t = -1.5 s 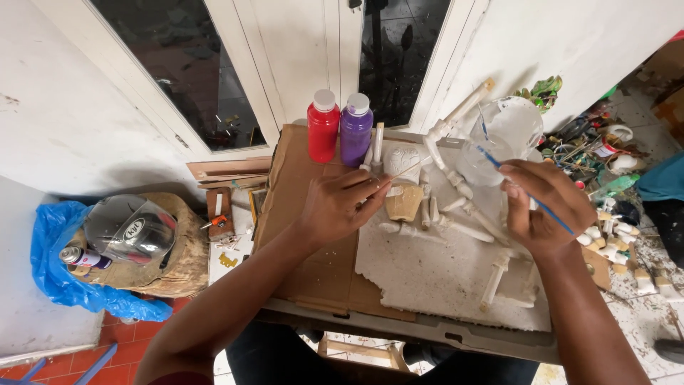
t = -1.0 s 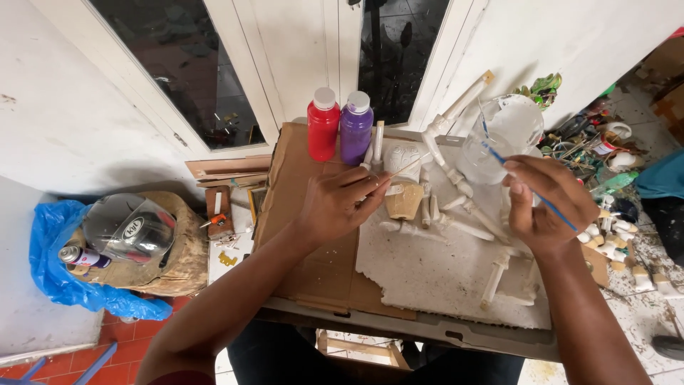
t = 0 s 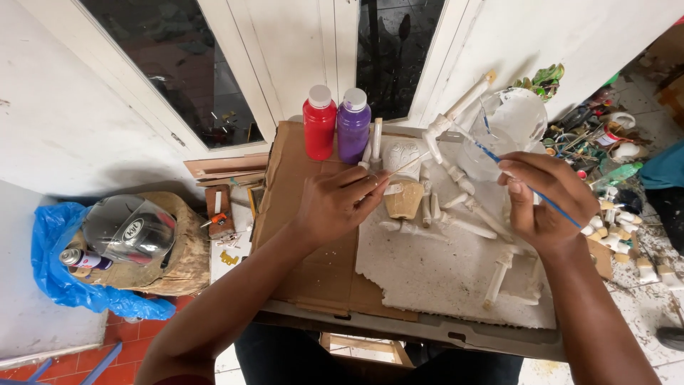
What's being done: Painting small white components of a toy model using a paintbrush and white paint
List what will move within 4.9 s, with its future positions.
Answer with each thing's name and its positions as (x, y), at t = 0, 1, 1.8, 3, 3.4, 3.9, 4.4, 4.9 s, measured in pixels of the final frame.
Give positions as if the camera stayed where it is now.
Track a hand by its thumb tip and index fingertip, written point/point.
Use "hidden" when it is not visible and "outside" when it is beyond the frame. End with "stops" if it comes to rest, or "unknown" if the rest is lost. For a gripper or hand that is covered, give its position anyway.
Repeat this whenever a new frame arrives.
blue paintbrush: (519, 175) (524, 180) (549, 150) (549, 174) (557, 167) (549, 171) (539, 174) (557, 163)
thin wooden skewer: (395, 172) (393, 166) (394, 165) (389, 160) stops
white toy leg piece with foot: (456, 109) (457, 113) (459, 113) (465, 124) stops
left hand: (384, 180)/(386, 175) (380, 175)/(380, 176) (379, 179)/(383, 173) (377, 169)/(376, 174) (376, 168)/(374, 175) (376, 166)/(365, 185) stops
right hand: (516, 180)/(505, 169) (518, 176)/(506, 169) (554, 159)/(543, 141) (550, 172)/(530, 163) (559, 170)/(543, 156) (551, 168)/(531, 159) (538, 168)/(523, 164) (561, 163)/(540, 150)

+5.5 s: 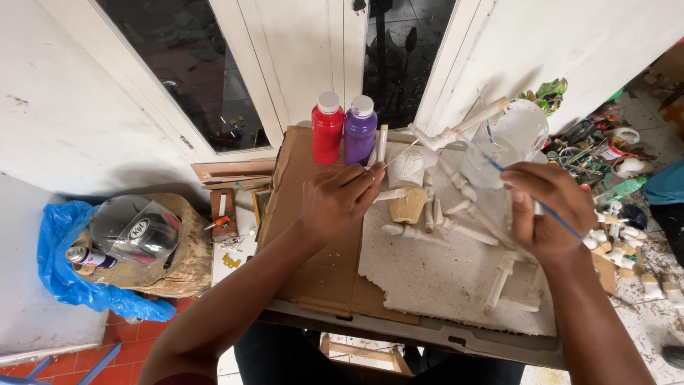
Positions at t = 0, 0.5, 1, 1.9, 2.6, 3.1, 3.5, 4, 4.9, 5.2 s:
blue paintbrush: (522, 187) (544, 172) (514, 180) (512, 181) (507, 176) (502, 176) (522, 166) (528, 166) (529, 158) (503, 176)
thin wooden skewer: (392, 160) (393, 164) (396, 169) (398, 173) (396, 163) (388, 158) stops
white toy leg piece with foot: (464, 126) (466, 125) (458, 115) (453, 113) (456, 117) (452, 112) (452, 110) (453, 110) (455, 115) (456, 116)
left hand: (381, 169)/(368, 187) (381, 172)/(373, 183) (383, 180)/(384, 179) (385, 183)/(385, 183) (382, 180)/(384, 170) stops
right hand: (520, 185)/(508, 181) (546, 173)/(532, 160) (516, 186)/(506, 174) (511, 184)/(502, 174) (508, 177)/(499, 174) (499, 176)/(493, 174) (521, 166)/(516, 162) (524, 164)/(518, 157) (527, 163)/(525, 156) (502, 182)/(494, 176)

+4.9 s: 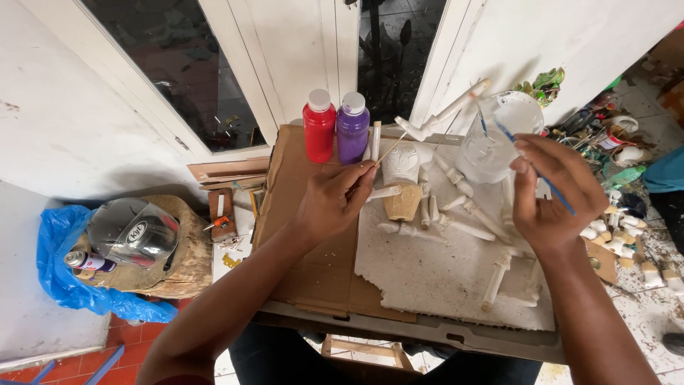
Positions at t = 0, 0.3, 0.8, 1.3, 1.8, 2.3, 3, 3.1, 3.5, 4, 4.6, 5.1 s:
blue paintbrush: (524, 153) (498, 172) (493, 180) (482, 180) (482, 182) (504, 177) (498, 174) (490, 183) (483, 185) (489, 174) (477, 183) (493, 175)
thin wooden skewer: (383, 157) (383, 157) (382, 158) (383, 158) (381, 158) (382, 158) (386, 160) (387, 161) (388, 163) (389, 165) (392, 168) (393, 170)
right hand: (521, 157)/(520, 150) (496, 178)/(489, 172) (491, 184)/(485, 176) (481, 182)/(473, 178) (482, 184)/(473, 179) (500, 181)/(494, 173) (499, 181)/(490, 171) (487, 184)/(479, 177) (482, 186)/(472, 179) (488, 178)/(481, 171) (473, 182)/(467, 177) (491, 175)/(486, 171)

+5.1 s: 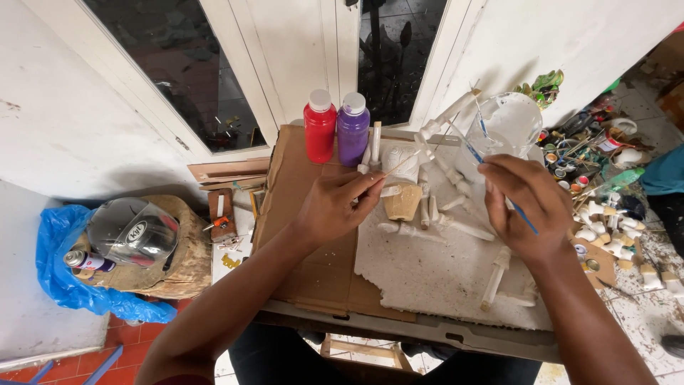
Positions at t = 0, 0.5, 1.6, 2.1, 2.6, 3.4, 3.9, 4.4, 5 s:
blue paintbrush: (492, 175) (477, 187) (497, 174) (518, 165) (511, 175) (529, 154) (528, 153) (519, 166) (497, 163)
thin wooden skewer: (392, 170) (392, 173) (388, 163) (393, 170) (394, 171) (392, 172) (391, 170) (379, 153) (381, 153)
left hand: (379, 185)/(384, 174) (379, 185)/(385, 174) (373, 179)/(376, 169) (376, 184)/(383, 173) (379, 184)/(384, 175) (379, 184)/(385, 174) (378, 183)/(383, 173) (367, 174)/(370, 163) (369, 175)/(372, 164)
right hand: (490, 175)/(485, 171) (475, 188)/(468, 180) (497, 180)/(491, 169) (512, 169)/(512, 159) (504, 172)/(503, 169) (528, 156)/(525, 146) (527, 157)/(525, 153) (521, 168)/(515, 161) (499, 168)/(496, 164)

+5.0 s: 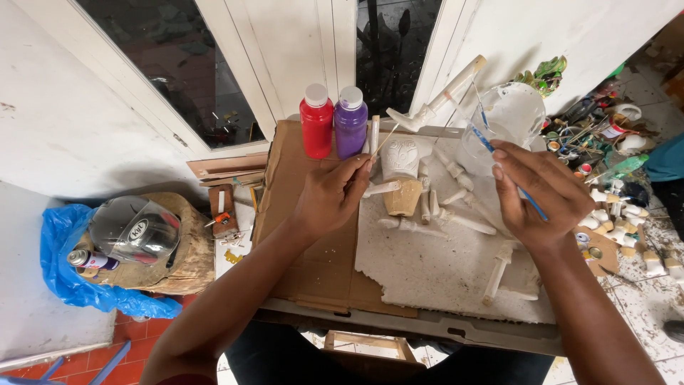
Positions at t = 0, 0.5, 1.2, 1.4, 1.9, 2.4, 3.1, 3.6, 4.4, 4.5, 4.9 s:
blue paintbrush: (498, 157) (496, 171) (481, 174) (487, 178) (484, 177) (482, 174) (530, 126) (523, 125) (517, 127) stops
thin wooden skewer: (378, 149) (380, 149) (377, 149) (381, 150) (381, 152) (380, 154) (377, 149) (378, 154) (379, 155) (379, 154) (387, 168)
white toy leg piece with foot: (441, 97) (444, 99) (437, 96) (440, 96) (440, 101) (438, 94) (439, 100) (439, 103) (442, 108) (442, 106) (463, 135)
left hand: (367, 171)/(369, 159) (369, 170)/(372, 160) (367, 170)/(371, 162) (371, 170)/(374, 162) (371, 174)/(374, 164) (371, 174)/(375, 166) (365, 170)/(367, 163) (367, 171)/(368, 165) (365, 170)/(368, 165) (364, 167)/(367, 163) (373, 180)/(372, 177)
right hand: (500, 162)/(496, 158) (497, 182)/(496, 175) (479, 176)/(474, 173) (488, 181)/(480, 177) (482, 177)/(476, 173) (483, 177)/(479, 171) (529, 124)/(529, 122) (522, 126)/(526, 119) (523, 135)/(518, 127) (522, 134)/(519, 127) (528, 134)/(535, 115)

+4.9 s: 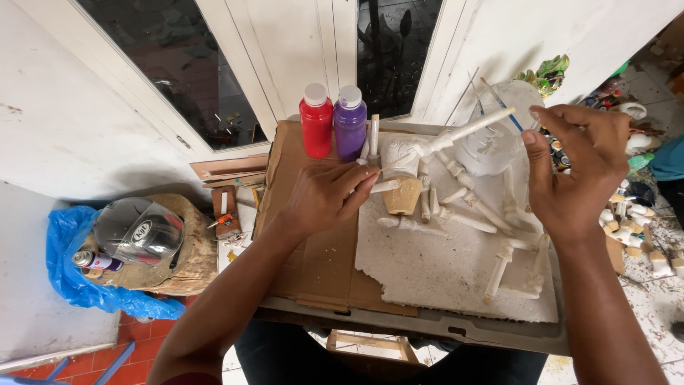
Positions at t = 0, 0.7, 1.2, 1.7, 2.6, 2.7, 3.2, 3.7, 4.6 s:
thin wooden skewer: (387, 166) (390, 175) (386, 168) (362, 145) (366, 148) (366, 148) (380, 163) (381, 163) (385, 170)
white toy leg piece with foot: (463, 132) (472, 148) (477, 154) (428, 156) (395, 172) stops
white toy leg piece with foot: (462, 219) (462, 219) (462, 219) (462, 219) (462, 219) (462, 219) (462, 219) (450, 203) (435, 178)
left hand: (373, 177)/(373, 174) (377, 184)/(375, 181) (372, 173)/(363, 173) (350, 154)/(350, 150) (350, 155)/(355, 152) (350, 155)/(355, 152) (366, 166)/(369, 165) (367, 166)/(369, 166) (371, 170)/(369, 175)
right hand: (528, 130)/(535, 111) (523, 129)/(522, 129) (536, 126)/(528, 133) (466, 156)/(473, 157) (439, 163)/(434, 168) (442, 163)/(432, 169) (444, 214)/(450, 199) (450, 208)/(456, 194) (441, 176)/(446, 168)

